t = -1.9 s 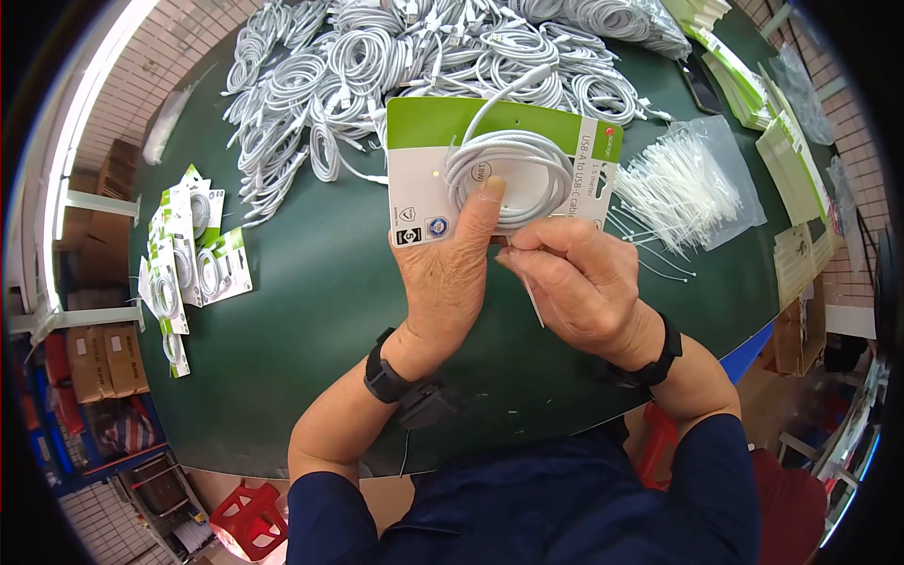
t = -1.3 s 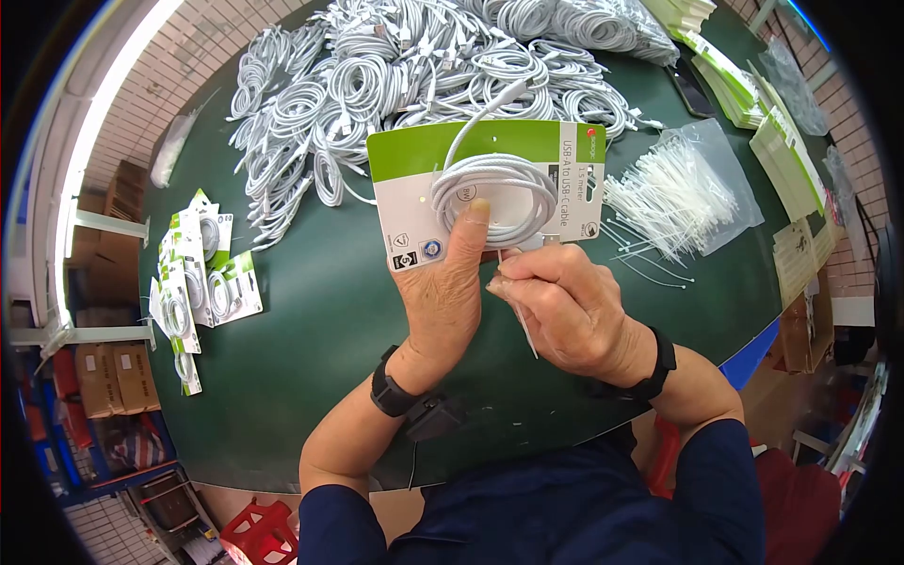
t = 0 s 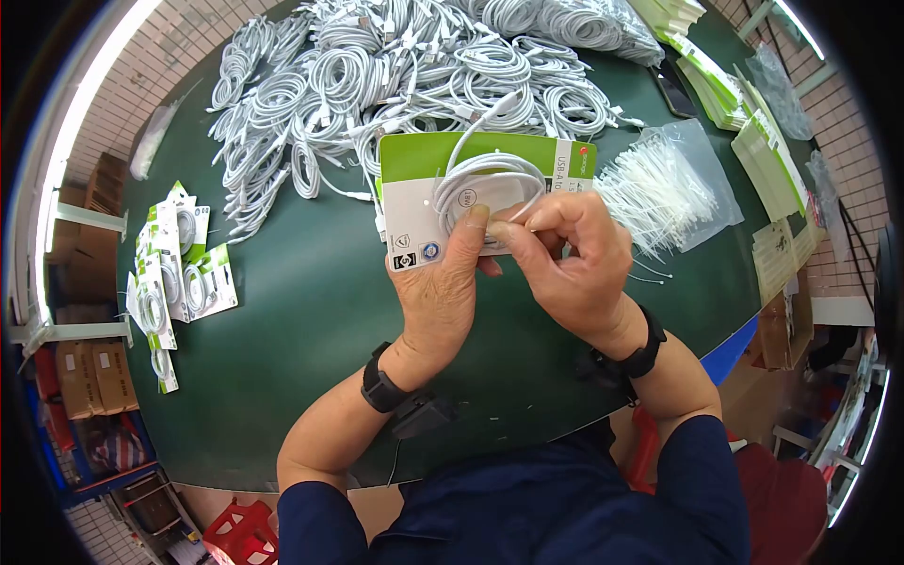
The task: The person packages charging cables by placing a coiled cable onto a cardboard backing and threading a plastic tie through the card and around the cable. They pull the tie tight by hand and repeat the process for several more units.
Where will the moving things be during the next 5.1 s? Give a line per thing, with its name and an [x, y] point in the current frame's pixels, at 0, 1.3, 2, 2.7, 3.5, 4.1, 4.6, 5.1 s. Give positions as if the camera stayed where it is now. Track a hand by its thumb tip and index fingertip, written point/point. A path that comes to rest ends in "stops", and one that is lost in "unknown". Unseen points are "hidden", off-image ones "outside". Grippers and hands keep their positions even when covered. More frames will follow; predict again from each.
green and white backing card: [487, 198] [473, 192] [476, 194] [477, 195] [469, 189] [470, 189] [464, 191] [570, 240]
coiled white charging cable: [490, 198] [486, 202] [491, 205] [490, 205] [497, 193] [496, 189] [486, 199] [578, 261]
white plastic zip tie: [517, 215] [490, 269] [497, 270] [494, 272] [515, 253] hidden hidden hidden
left hand: [477, 210]/[462, 187] [476, 209]/[465, 197] [479, 213]/[472, 205] [481, 212]/[473, 206] [483, 218]/[491, 194] [481, 218]/[490, 192] [470, 227]/[483, 198] [549, 280]/[551, 240]
right hand: [498, 227]/[523, 222] [512, 284]/[492, 272] [513, 273]/[501, 265] [511, 277]/[496, 268] [524, 230]/[509, 222] [527, 228]/[510, 220] [526, 230]/[506, 220] [629, 203]/[626, 181]

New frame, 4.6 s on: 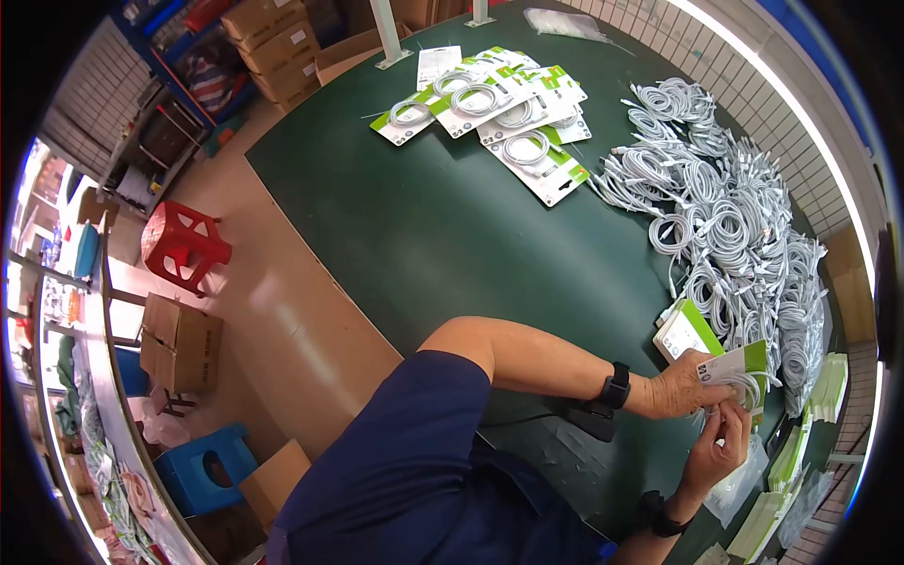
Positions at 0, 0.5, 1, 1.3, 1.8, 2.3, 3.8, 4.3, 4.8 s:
green and white backing card: [737, 379] [744, 439] [732, 468] [727, 469] [687, 513] [676, 491] [698, 416] [710, 417] [682, 435]
coiled white charging cable: [739, 391] [736, 449] [706, 486] [704, 483] [691, 508] [678, 530] [683, 433] [709, 414] [678, 427]
white plastic zip tie: hidden hidden hidden hidden hidden [702, 454] [714, 406] hidden hidden
left hand: [728, 393]/[732, 387] [724, 443]/[734, 431] [706, 485]/[716, 478] [702, 484]/[712, 475] [674, 505]/[695, 512] [672, 469]/[698, 473] [693, 420]/[700, 404] [706, 401]/[734, 355] [673, 422]/[699, 402]
right hand: [716, 414]/[722, 403] [727, 454]/[735, 444] [728, 439]/[733, 436] [714, 439]/[718, 438] [731, 422]/[732, 428] [696, 468]/[700, 456] [741, 440]/[741, 422] [725, 426]/[729, 411] [700, 432]/[706, 419]

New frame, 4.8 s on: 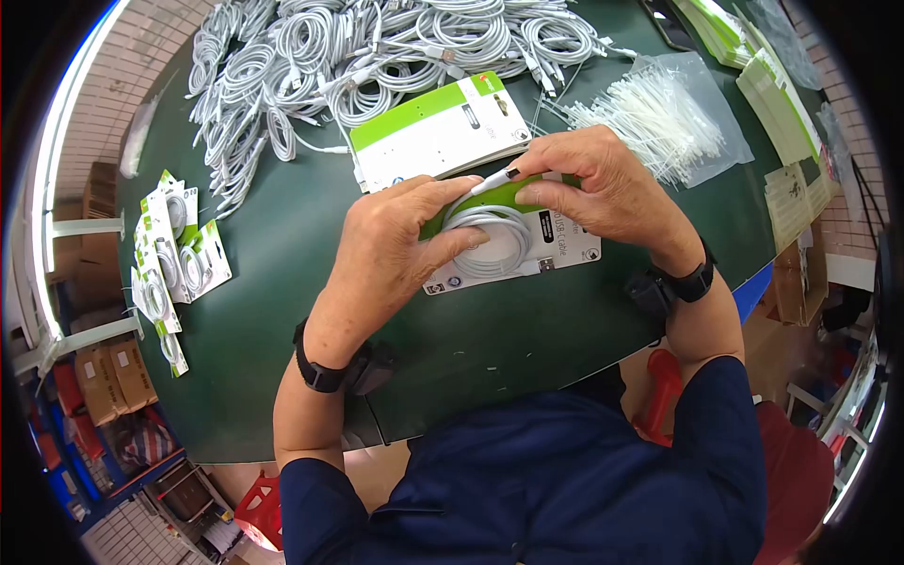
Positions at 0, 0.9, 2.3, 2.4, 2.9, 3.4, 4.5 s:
green and white backing card: [508, 233] [486, 204] [494, 193] [492, 191] [513, 205] [526, 220] [535, 233]
coiled white charging cable: [487, 239] [484, 212] [471, 212] [468, 211] [491, 222] [508, 233] [525, 244]
white plastic zip tie: hidden hidden hidden hidden [477, 183] [496, 189] [496, 203]
white plastic zip tie: hidden hidden hidden hidden hidden [567, 115] [571, 159]
left hand: [476, 243]/[471, 182] [469, 218]/[466, 193] [448, 209]/[447, 190] [444, 206]/[442, 189] [461, 220]/[468, 205] [477, 228]/[486, 217] [489, 248]/[495, 235]
right hand: [525, 196]/[511, 176] [517, 187]/[524, 171] [581, 111]/[584, 105] [589, 137]/[594, 123] [589, 140]/[584, 134] [583, 123]/[581, 119] [547, 111]/[545, 124]

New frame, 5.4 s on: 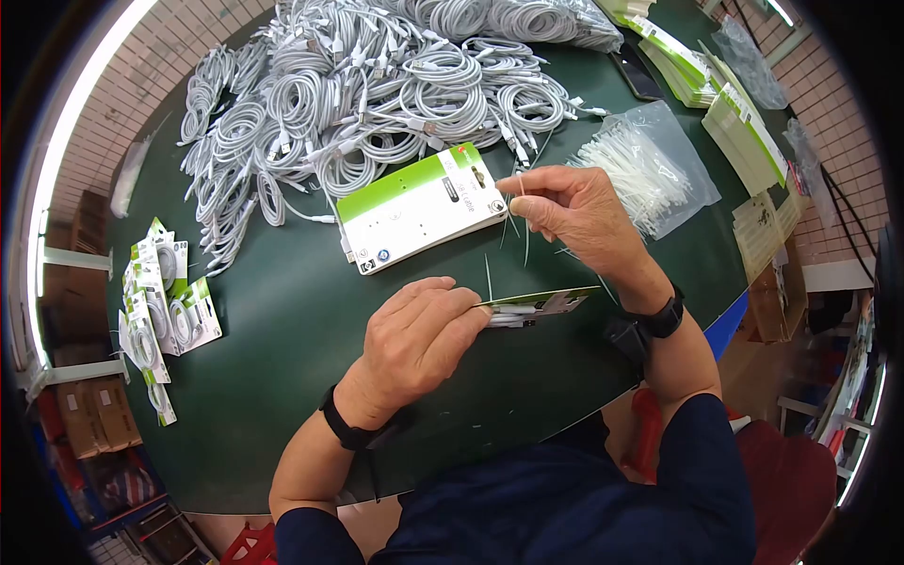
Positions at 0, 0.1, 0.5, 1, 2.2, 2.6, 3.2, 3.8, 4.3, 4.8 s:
green and white backing card: [511, 304] [515, 306] [519, 316] [520, 318] [519, 318] [520, 317] [518, 315] [516, 313] [513, 315] [491, 306]
coiled white charging cable: [503, 321] [505, 322] [509, 328] [509, 330] [509, 331] [509, 330] [509, 327] [510, 324] [509, 327] [479, 322]
white plastic zip tie: [489, 278] [492, 280] [496, 290] [496, 293] [498, 295] [498, 295] hidden hidden hidden hidden
white plastic zip tie: [525, 220] [521, 222] [509, 247] [499, 261] [494, 266] [495, 267] [495, 269] [502, 325] [515, 327] [483, 259]
right hand: [514, 204]/[501, 194] [516, 201]/[508, 194] [505, 202]/[508, 204] [491, 233]/[494, 231] [484, 247]/[492, 249] [483, 249]/[491, 249] [483, 253]/[489, 252] [492, 275]/[493, 282] [494, 293]/[483, 287] [517, 278]/[515, 248]

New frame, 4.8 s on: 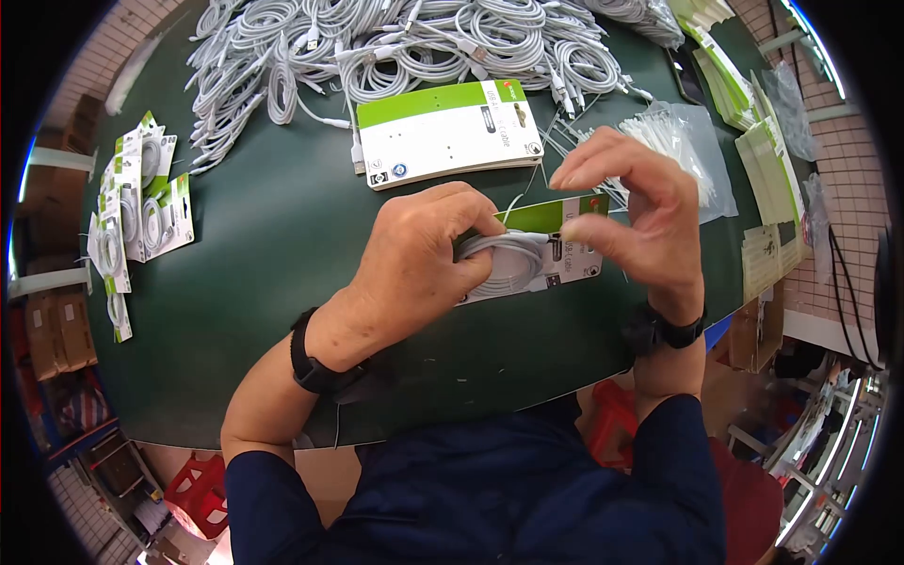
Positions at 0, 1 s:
white plastic zip tie: [520, 195] [499, 210]
right hand: [561, 221]/[570, 187] [512, 220]/[517, 201]

